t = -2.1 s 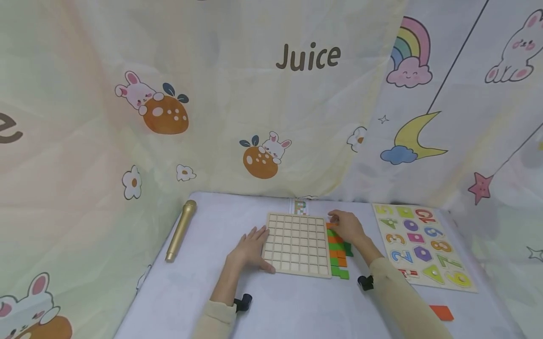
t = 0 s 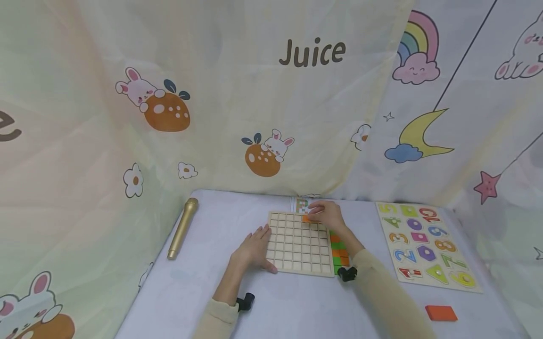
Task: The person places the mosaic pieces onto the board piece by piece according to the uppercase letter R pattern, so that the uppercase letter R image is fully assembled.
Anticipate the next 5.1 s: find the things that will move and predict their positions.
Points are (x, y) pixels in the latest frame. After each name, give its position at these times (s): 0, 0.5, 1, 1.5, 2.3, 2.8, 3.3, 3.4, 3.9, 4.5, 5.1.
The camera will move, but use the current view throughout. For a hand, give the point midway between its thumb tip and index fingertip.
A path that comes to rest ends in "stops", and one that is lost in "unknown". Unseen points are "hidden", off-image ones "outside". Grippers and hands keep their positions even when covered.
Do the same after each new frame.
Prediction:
orange square tile: (306, 219) (295, 220) (289, 222) stops
light green square tile: (333, 233) (333, 233) (333, 233) (333, 233) (333, 233) (333, 233) (334, 232) (333, 231) (333, 228) (315, 225) (300, 224)
right hand: (310, 213) (300, 215) (293, 217) (293, 220) (318, 215) (336, 224) (337, 231) (337, 231) (336, 224) (317, 220) (303, 219)

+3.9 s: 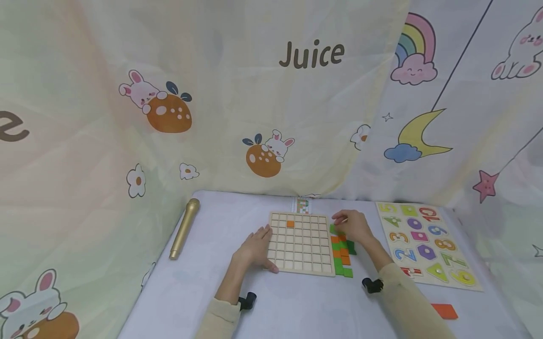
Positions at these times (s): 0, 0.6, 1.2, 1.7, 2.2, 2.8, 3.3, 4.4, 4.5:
light green square tile: (333, 228) (315, 224) (301, 223) stops
right hand: (336, 224) (318, 220) (304, 219) (300, 221) (303, 220) (329, 215) (344, 222) stops

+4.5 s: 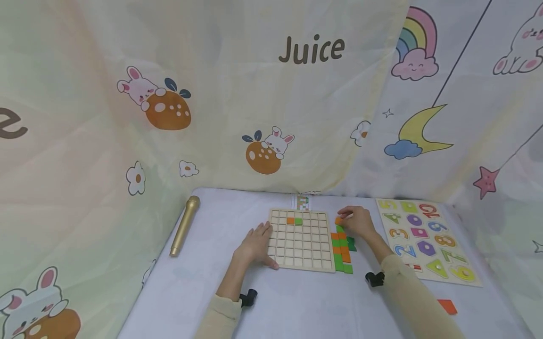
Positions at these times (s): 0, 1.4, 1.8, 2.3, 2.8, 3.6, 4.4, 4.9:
orange square tile: (339, 221) (313, 221) (307, 221) stops
dark green quarter-circle tile: (350, 240) (350, 240) (350, 240) (350, 240) (350, 240) (350, 240) (351, 240) (347, 229)
right hand: (341, 218) (316, 215) (311, 216) (309, 219) (318, 216) (345, 225) (354, 238) (350, 226)

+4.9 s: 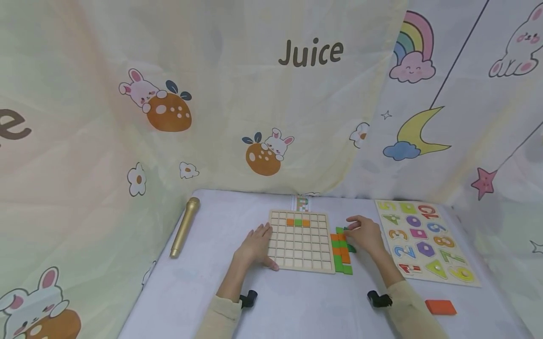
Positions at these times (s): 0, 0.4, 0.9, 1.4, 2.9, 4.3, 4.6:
dark green quarter-circle tile: (346, 230) (339, 224) (327, 220) (320, 221) (314, 224) stops
right hand: (349, 227) (343, 223) (330, 217) (322, 216) (319, 220) (342, 229) (339, 223)

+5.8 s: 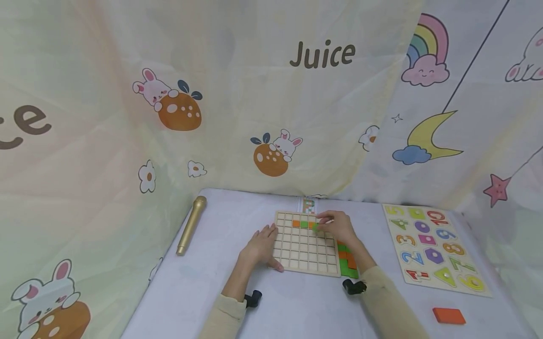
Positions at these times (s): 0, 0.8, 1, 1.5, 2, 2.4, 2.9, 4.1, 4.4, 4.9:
light green square tile: (316, 227) (303, 232) (300, 231) stops
orange square tile: (341, 240) (341, 240) (341, 240) (341, 240) (341, 240) hidden hidden (340, 237) (334, 235) (322, 235)
right hand: (319, 223) (305, 226) (302, 225) (298, 227) (299, 228) (307, 224) (329, 224) (342, 234) (337, 231) (324, 230)

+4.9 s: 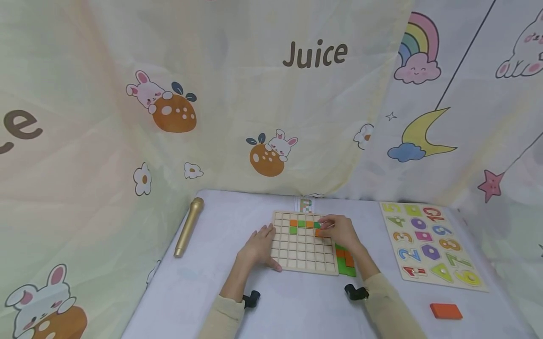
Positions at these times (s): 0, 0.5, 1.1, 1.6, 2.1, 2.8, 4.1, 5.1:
orange square tile: (319, 234) (308, 234) (295, 237) stops
light green square tile: (339, 247) (339, 247) (339, 247) (339, 247) (339, 247) (339, 247) (339, 243) (318, 239)
right hand: (321, 229) (310, 229) (297, 233) (295, 235) (305, 229) (332, 229) (341, 240) (322, 232)

